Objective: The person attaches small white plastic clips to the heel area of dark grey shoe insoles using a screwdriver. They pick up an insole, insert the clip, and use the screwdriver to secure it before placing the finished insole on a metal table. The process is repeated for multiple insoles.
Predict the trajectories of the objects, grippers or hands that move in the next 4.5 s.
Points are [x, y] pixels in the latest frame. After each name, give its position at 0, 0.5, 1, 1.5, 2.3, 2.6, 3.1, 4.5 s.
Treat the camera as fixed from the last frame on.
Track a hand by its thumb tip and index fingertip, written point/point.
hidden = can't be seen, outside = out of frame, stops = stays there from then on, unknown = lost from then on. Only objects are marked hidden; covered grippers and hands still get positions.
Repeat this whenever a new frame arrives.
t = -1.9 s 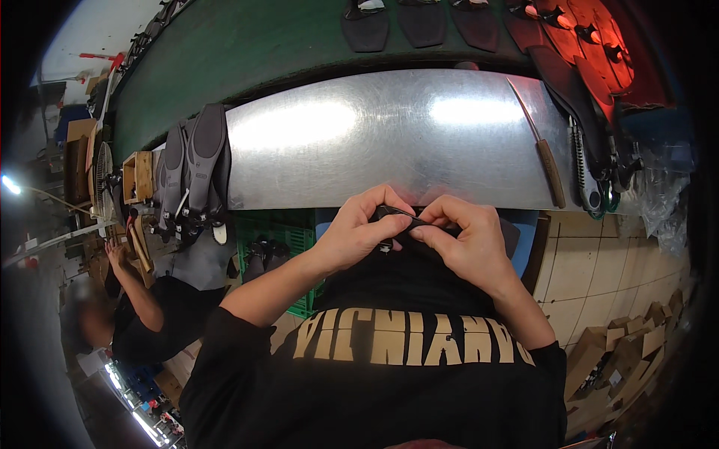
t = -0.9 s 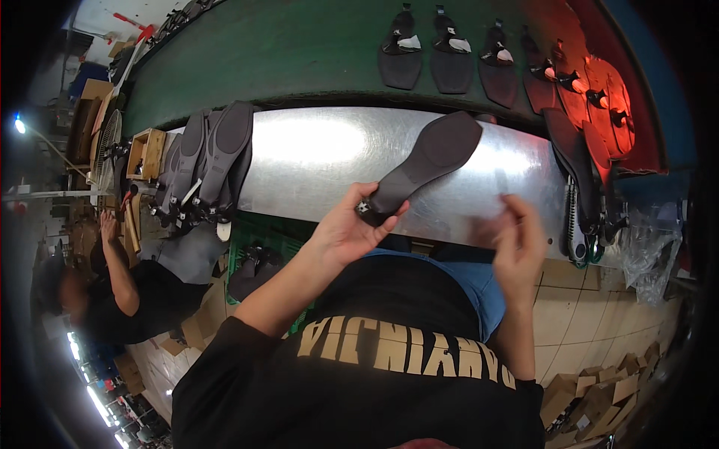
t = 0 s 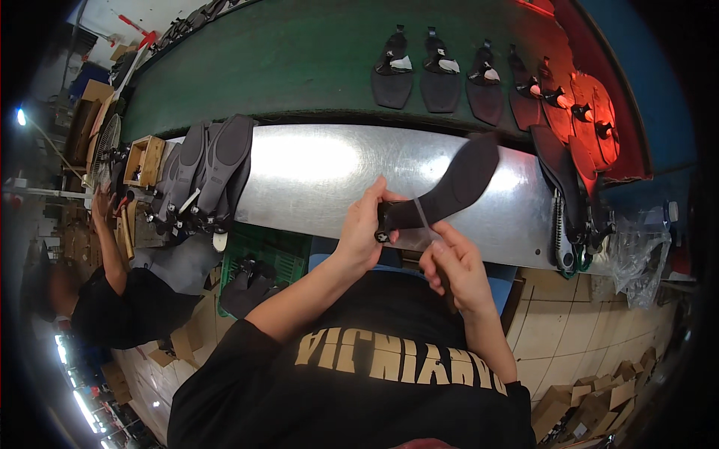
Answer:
wooden-handled metal awl: [435, 245] [434, 246] [398, 261] [412, 242] [432, 252] [436, 226] [436, 230] [605, 217]
dark grey sole with attached heel: [447, 196] [451, 204] [456, 213] [378, 166] [410, 155] [433, 177] [445, 190] [591, 179]
left hand: [378, 178]/[404, 203] [352, 175]/[398, 210] [337, 167]/[386, 206] [360, 173]/[392, 197] [379, 153]/[423, 188] [417, 181]/[444, 204] [427, 191]/[434, 225] [380, 104]/[385, 101]
right hand: [431, 246]/[425, 224] [430, 244]/[415, 232] [409, 273]/[403, 262] [420, 252]/[419, 235] [424, 257]/[425, 239] [412, 254]/[420, 210] [412, 255]/[415, 225] [602, 220]/[607, 205]

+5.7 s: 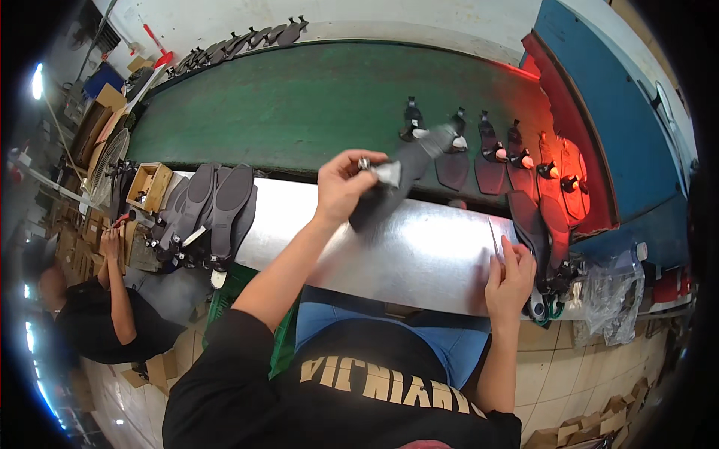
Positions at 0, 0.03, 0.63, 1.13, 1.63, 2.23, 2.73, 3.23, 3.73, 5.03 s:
wooden-handled metal awl: [498, 253] [496, 253] [500, 268] stops
dark grey shoe sole: [402, 177] [407, 189] [437, 287] [429, 303] [427, 301] [425, 309] [425, 315] [427, 308] [424, 306] [416, 301]
black and white shoe heel: [382, 173] [388, 186] [406, 281] [399, 288] [398, 286] [400, 293] [404, 303] [408, 289] [407, 289] [395, 288]
left hand: [374, 173]/[376, 155] [380, 188]/[383, 170] [394, 284]/[403, 265] [392, 287]/[400, 267] [390, 291]/[399, 270] [384, 302]/[401, 280] [379, 305]/[406, 293] [391, 289]/[414, 272] [392, 294]/[413, 272] [388, 277]/[405, 267]
right hand: [495, 262]/[501, 246] [491, 262]/[498, 247] [430, 309]/[449, 292] [422, 318]/[432, 289] [423, 317]/[430, 288] [422, 318]/[426, 289] [420, 320]/[424, 292] [422, 310]/[422, 297] [417, 310]/[417, 300] [407, 319]/[411, 307]

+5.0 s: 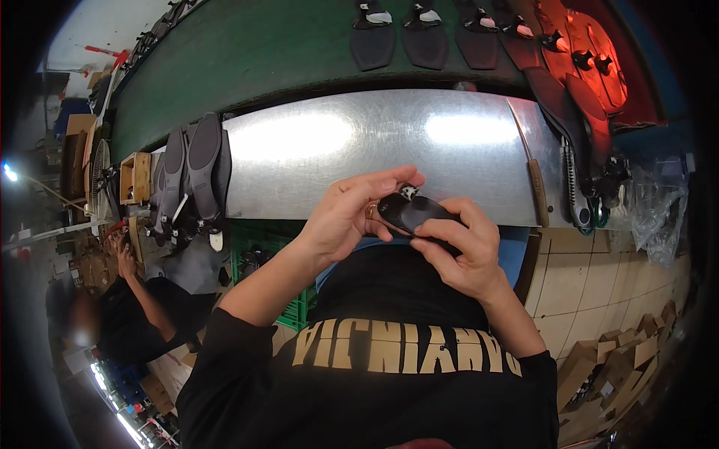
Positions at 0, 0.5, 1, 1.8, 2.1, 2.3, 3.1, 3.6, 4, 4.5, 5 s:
wooden-handled metal awl: [532, 164] [532, 164] [532, 164] [524, 142] [491, 178] [405, 216] [400, 216] [414, 209] [383, 241] [409, 207] [380, 253]
dark grey shoe sole: [431, 218] [429, 232] [432, 237] [404, 150] [400, 142] [424, 141] [434, 145] [441, 164] [448, 164] [391, 135] [385, 127]
black and white shoe heel: [401, 204] [397, 231] [392, 234] [330, 185] [351, 186] [372, 190] [372, 182] [362, 185] [363, 183] [387, 205] [382, 207]
left hand: [390, 192]/[411, 174] [398, 215]/[417, 206] [404, 210]/[413, 212] [332, 165]/[347, 155] [344, 161]/[365, 156] [367, 160]/[386, 163] [339, 136]/[388, 156] [298, 148]/[380, 171] [316, 134]/[370, 166] [344, 138]/[389, 162] [340, 128]/[391, 162]
right hand: [423, 241]/[425, 227] [428, 228]/[440, 224] [425, 229]/[432, 221] [534, 151]/[531, 133] [487, 188]/[478, 161] [415, 225]/[417, 176] [409, 218]/[410, 175] [422, 216]/[414, 203] [400, 248]/[392, 239] [417, 213]/[414, 199] [397, 269]/[398, 268]

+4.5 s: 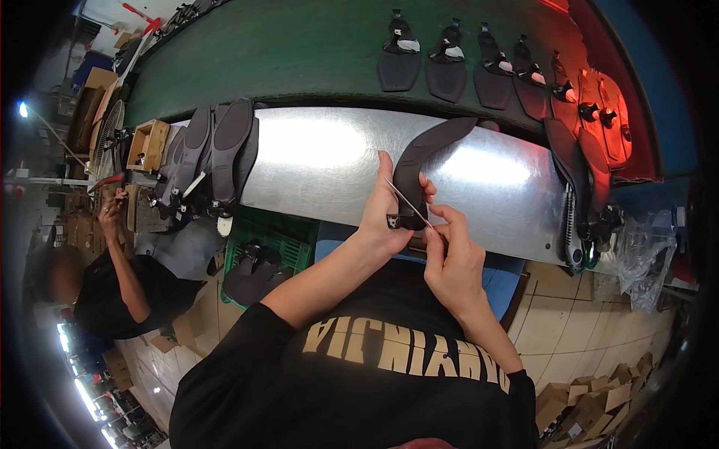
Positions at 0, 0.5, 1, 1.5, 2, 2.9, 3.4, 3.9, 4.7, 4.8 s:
wooden-handled metal awl: [428, 224] [394, 263] [485, 198] [622, 217] [540, 187] [536, 203] stops
dark grey shoe sole: [418, 157] [414, 149] [470, 130] [599, 172] stops
dark grey shoe sole: [398, 62] [398, 62] [398, 62] [398, 62] [394, 68] [520, 219] [467, 233] [457, 237] [455, 242] [453, 244]
black and white shoe heel: [404, 220] [400, 222] [478, 201] [604, 220] [609, 212] stops
black and white shoe heel: [404, 45] [404, 45] [404, 45] [404, 45] [397, 59] [447, 209] [425, 212] [421, 213] [423, 216] [425, 218]
left hand: [377, 151]/[415, 181] [377, 140]/[417, 181] [436, 130]/[480, 147] [371, 48]/[366, 42] [391, 59]/[382, 53] [431, 216]/[444, 197] [410, 212]/[417, 187] [411, 224]/[419, 196] [410, 235]/[423, 205] [410, 236]/[425, 207]
right hand: [433, 232]/[433, 218] [407, 280]/[409, 278] [475, 213]/[485, 199] [619, 218]/[623, 208] [539, 201]/[545, 181] [536, 202]/[528, 177] [455, 258]/[473, 209] [451, 258]/[461, 223] stops

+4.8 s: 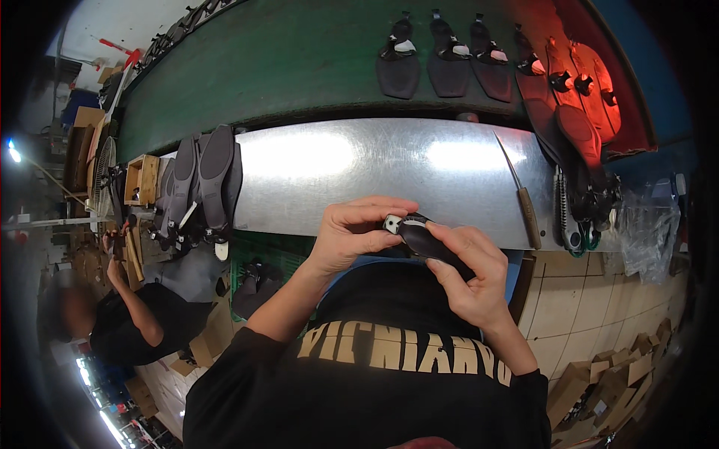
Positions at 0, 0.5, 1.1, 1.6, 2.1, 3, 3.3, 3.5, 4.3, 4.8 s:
dark grey shoe sole: [436, 247] [442, 253] [439, 244] [446, 247] [445, 256] [441, 255] [440, 258] [440, 263] [419, 273] [398, 161]
black and white shoe heel: [402, 226] [404, 237] [407, 226] [409, 224] [407, 228] [396, 243] [393, 250] [394, 254] [391, 260] [308, 206]
left hand: [393, 244]/[403, 213] [383, 242]/[405, 222] [391, 235]/[410, 208] [392, 232]/[413, 207] [394, 240]/[418, 217] [391, 206]/[413, 207] [397, 208]/[410, 236] [401, 212]/[409, 241] [401, 243]/[399, 247] [318, 178]/[337, 174]
right hand: [435, 263]/[435, 228] [430, 261]/[430, 229] [429, 249]/[430, 225] [428, 250]/[425, 243] [418, 270]/[419, 252] [421, 259]/[428, 243] [419, 253]/[431, 250] [415, 256]/[429, 254] [408, 260]/[420, 259] [537, 167]/[537, 148]

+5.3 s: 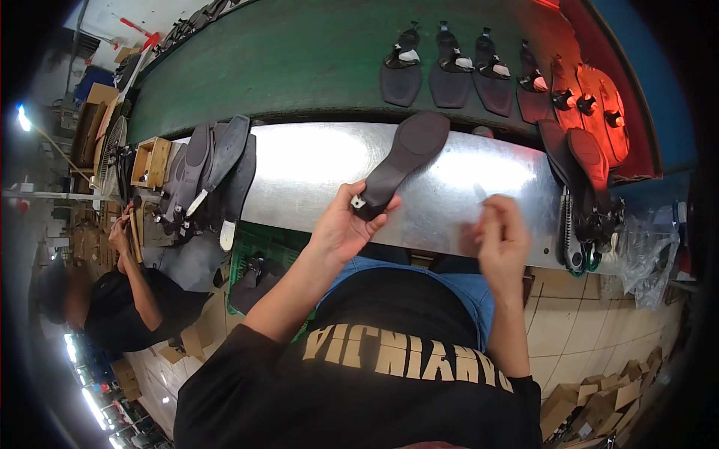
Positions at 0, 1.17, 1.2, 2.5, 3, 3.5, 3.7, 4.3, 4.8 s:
wooden-handled metal awl: [490, 213] [414, 247] [414, 248] [421, 240] [407, 247] [417, 219] [476, 211] [643, 229] [639, 252]
dark grey shoe sole: [401, 161] [458, 198] [458, 196] [419, 158] [407, 153] [420, 151] [454, 158] [601, 168] [601, 168]
black and white shoe heel: [364, 207] [391, 217] [392, 217] [394, 240] [386, 232] [407, 225] [462, 218] [627, 215] [627, 215]
left hand: [361, 181]/[382, 185] [379, 171]/[408, 203] [377, 170]/[406, 202] [368, 172]/[412, 201] [363, 165]/[402, 193] [377, 167]/[428, 183] [404, 165]/[463, 182] [232, 425]/outside [252, 398]/outside
right hand: [486, 212]/[481, 208] [416, 251]/[418, 215] [415, 250]/[416, 216] [429, 243]/[426, 215] [411, 254]/[416, 255] [406, 238]/[415, 215] [458, 221]/[470, 205] [634, 223]/[636, 213] [653, 222]/[639, 211]

